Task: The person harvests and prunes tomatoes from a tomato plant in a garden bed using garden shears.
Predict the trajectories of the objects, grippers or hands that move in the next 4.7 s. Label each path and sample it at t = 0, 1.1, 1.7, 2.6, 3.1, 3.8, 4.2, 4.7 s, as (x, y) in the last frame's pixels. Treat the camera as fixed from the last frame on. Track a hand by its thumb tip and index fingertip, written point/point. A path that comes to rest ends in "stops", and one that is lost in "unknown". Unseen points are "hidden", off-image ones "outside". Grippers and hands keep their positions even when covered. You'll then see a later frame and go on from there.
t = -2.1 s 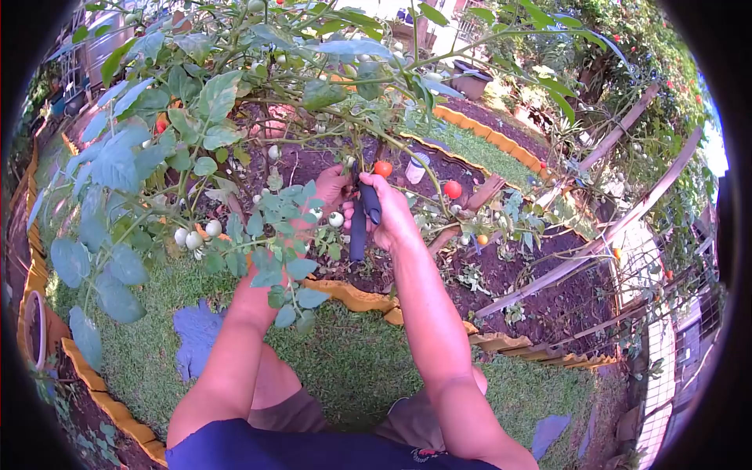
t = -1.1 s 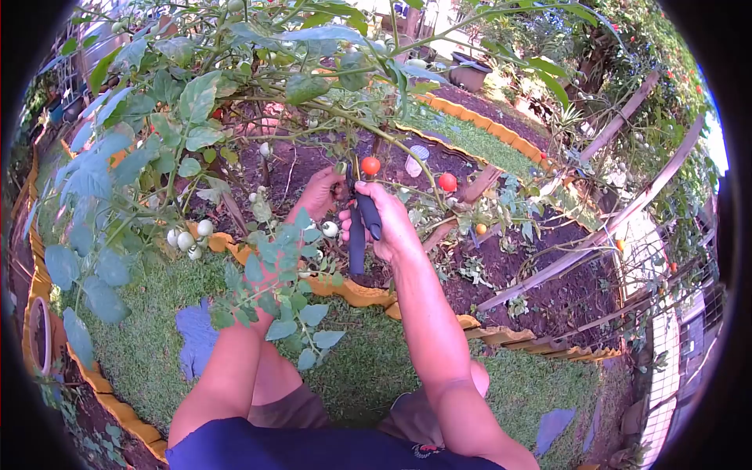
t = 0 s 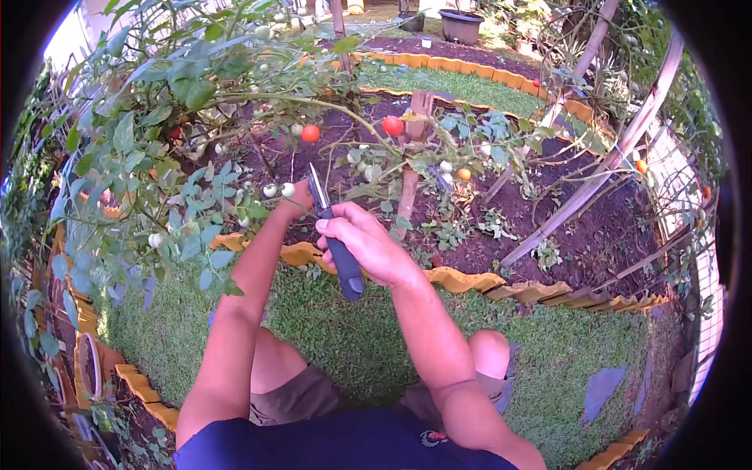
dark-handled garden shears: (333, 235) (278, 276) (246, 201) (269, 145) (265, 142) (231, 193) (264, 198) (282, 267)
left hand: (316, 200)/(320, 181) (289, 123)/(289, 112) (232, 189)/(240, 188) (225, 202)/(232, 199) (236, 185)/(243, 179) (252, 189)/(258, 181) (260, 233)/(264, 224) (297, 288)/(304, 280)
right hand: (321, 223)/(323, 219) (265, 259)/(263, 251) (276, 205)/(271, 201) (306, 232)/(302, 233) (313, 241)/(308, 245) (242, 170)/(234, 178) (269, 180)/(259, 187) (287, 251)/(276, 265)

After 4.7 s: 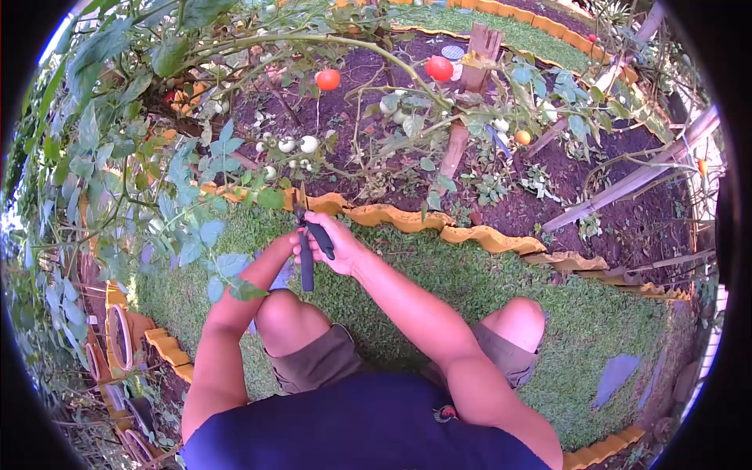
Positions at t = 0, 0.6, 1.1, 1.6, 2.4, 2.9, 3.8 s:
dark-handled garden shears: (305, 231) (350, 255) (350, 260) (314, 256) (274, 198) (259, 195) (292, 231)
left hand: (325, 248)/(332, 239) (321, 254)/(321, 242) (274, 203)/(269, 200) (271, 150)/(272, 146) (267, 163)/(271, 151) (265, 167)/(262, 147) (274, 165)/(272, 150)
right hand: (310, 213)/(299, 229) (347, 234)/(341, 242) (342, 240)/(341, 248) (296, 246)/(305, 221) (266, 207)/(286, 194) (249, 206)/(271, 193) (283, 235)/(299, 217)

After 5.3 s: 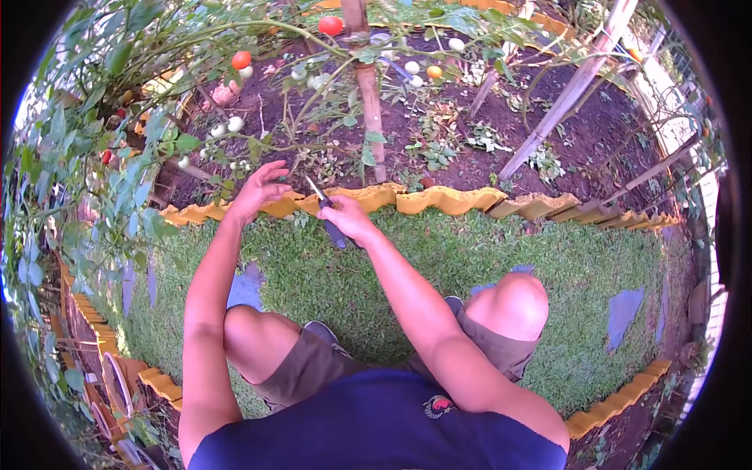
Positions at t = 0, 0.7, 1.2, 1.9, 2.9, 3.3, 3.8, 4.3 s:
dark-handled garden shears: (328, 208) (321, 196) (327, 215) (327, 252) (506, 163) (518, 98) (509, 80) (502, 71)
green tomato leaf sprig: hidden hidden hidden (504, 48) (504, 48) (505, 25) (494, 34) (497, 34)
left hand: (282, 187)/(284, 165) (287, 173)/(290, 167) (276, 166)/(271, 154) (302, 214)/(308, 183) (573, 41)/(571, 18) (514, 25)/(519, 4) (504, 28)/(504, 20) (507, 26)/(505, 21)
right hand: (320, 214)/(324, 209) (315, 207)/(317, 181) (321, 227)/(325, 214) (321, 262)/(329, 257) (495, 153)/(503, 148) (514, 110)/(520, 92) (501, 89)/(508, 83) (495, 86)/(503, 74)

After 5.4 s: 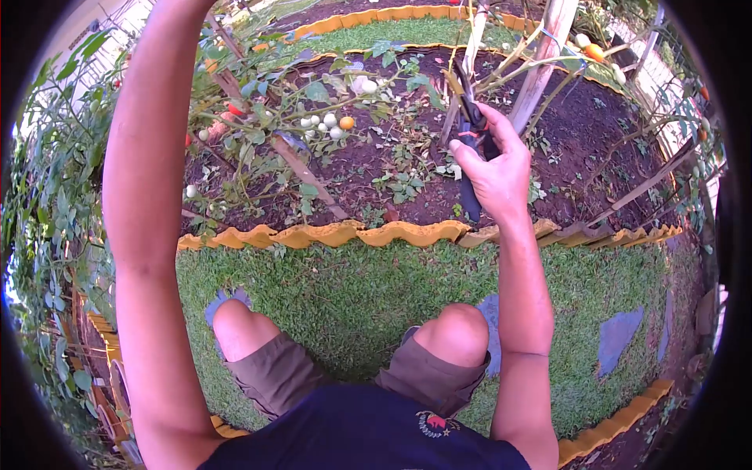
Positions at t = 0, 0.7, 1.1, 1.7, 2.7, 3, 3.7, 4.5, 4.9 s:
dark-handled garden shears: (472, 127) (373, 206) (260, 300) (266, 319) (310, 295) (330, 282) (344, 271) (340, 273) (337, 275)
left hand: outside (229, 309)/(242, 305) (221, 318)/(238, 312) (204, 314)/(223, 306) (481, 14)/(484, 11) (483, 1)/outside outside outside/(459, 1) outside
right hand: (455, 143)/(473, 109) (365, 229)/(365, 174) (287, 325)/(258, 280) (283, 340)/(264, 309) (321, 313)/(318, 285) (341, 302)/(333, 278) (350, 296)/(343, 274) stops

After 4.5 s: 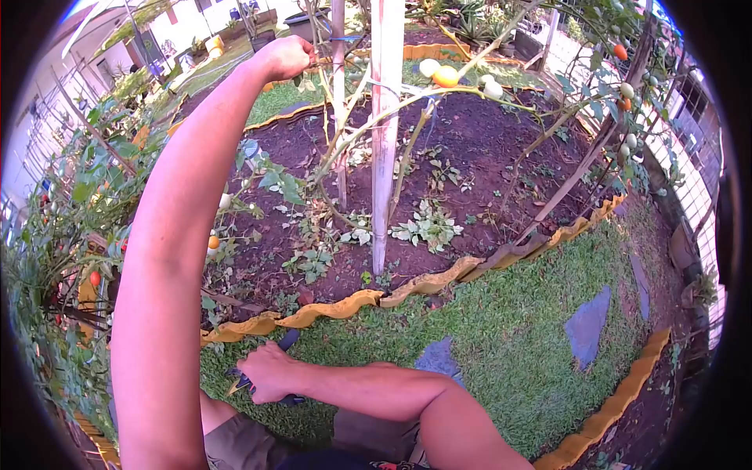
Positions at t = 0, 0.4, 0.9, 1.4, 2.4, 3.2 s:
dark-handled garden shears: (250, 377) (249, 378) (261, 383) (275, 372) (259, 403) (261, 404)
left hand: (309, 61)/(305, 66) (266, 34)/(266, 30) (247, 36)/(235, 25) (287, 183)/(297, 127) (184, 434)/(178, 411) (146, 431)/(157, 420)
right hand: (264, 395)/(256, 375) (264, 396)/(257, 375) (270, 399)/(267, 383) (273, 411)/(270, 394) (265, 420)/(266, 401) (265, 418)/(263, 397)

